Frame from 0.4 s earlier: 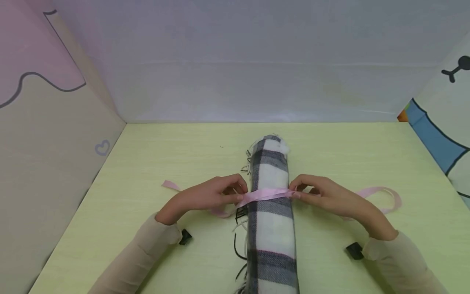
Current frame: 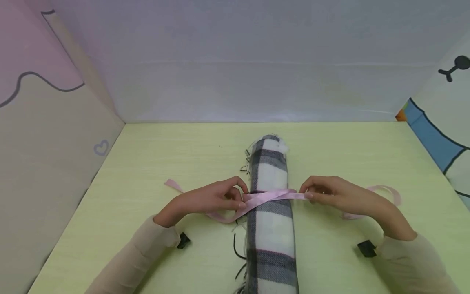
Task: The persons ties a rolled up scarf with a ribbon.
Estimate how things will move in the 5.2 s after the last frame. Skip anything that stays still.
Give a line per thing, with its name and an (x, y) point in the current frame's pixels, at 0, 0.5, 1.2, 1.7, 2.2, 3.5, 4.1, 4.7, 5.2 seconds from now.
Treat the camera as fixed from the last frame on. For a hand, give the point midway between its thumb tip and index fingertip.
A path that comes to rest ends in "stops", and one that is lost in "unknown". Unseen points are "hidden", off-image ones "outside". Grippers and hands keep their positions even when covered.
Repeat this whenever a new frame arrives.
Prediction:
left hand: (244, 200) (229, 197) (216, 190) (214, 190) (222, 194) (233, 212) (226, 199) (235, 192) (231, 192)
right hand: (303, 196) (324, 199) (342, 198) (343, 197) (331, 199) (310, 219) (312, 206) (316, 216) (319, 207)

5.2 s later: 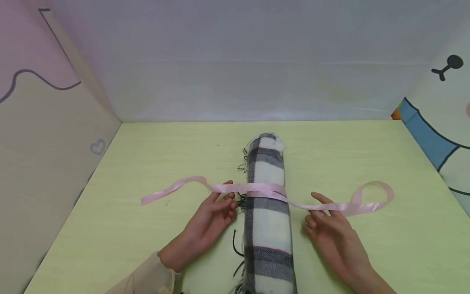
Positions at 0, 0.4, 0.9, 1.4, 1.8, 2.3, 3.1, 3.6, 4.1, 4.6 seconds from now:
left hand: (228, 189) (223, 182) (224, 174) (223, 172) (224, 177) (221, 171) (224, 169) (232, 169) (241, 164) (256, 164)
right hand: (314, 203) (313, 200) (313, 197) (315, 191) (318, 184) (321, 177) (321, 180) (314, 173) (301, 169) (278, 168)

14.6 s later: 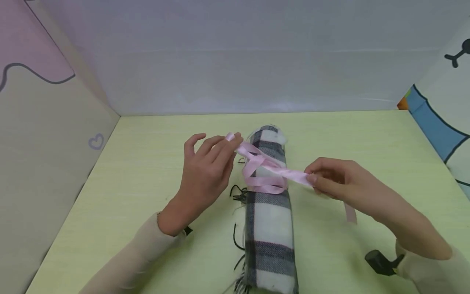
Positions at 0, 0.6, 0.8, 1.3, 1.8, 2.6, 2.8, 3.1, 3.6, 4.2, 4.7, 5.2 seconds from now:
pink satin ribbon: (267, 170) (268, 170) (267, 168) (270, 168) (272, 168) (271, 175) (272, 176) (271, 178) (270, 178) (271, 180) (270, 180) hidden
left hand: (234, 144) (204, 137) (192, 133) (170, 129) (143, 132) (102, 148) (98, 153) (95, 159) (94, 165) (82, 164) (93, 166) unknown
right hand: (306, 180) (335, 168) (345, 168) (369, 170) (385, 173) (410, 173) (418, 172) (421, 174) (421, 175) (421, 187) (414, 178) unknown

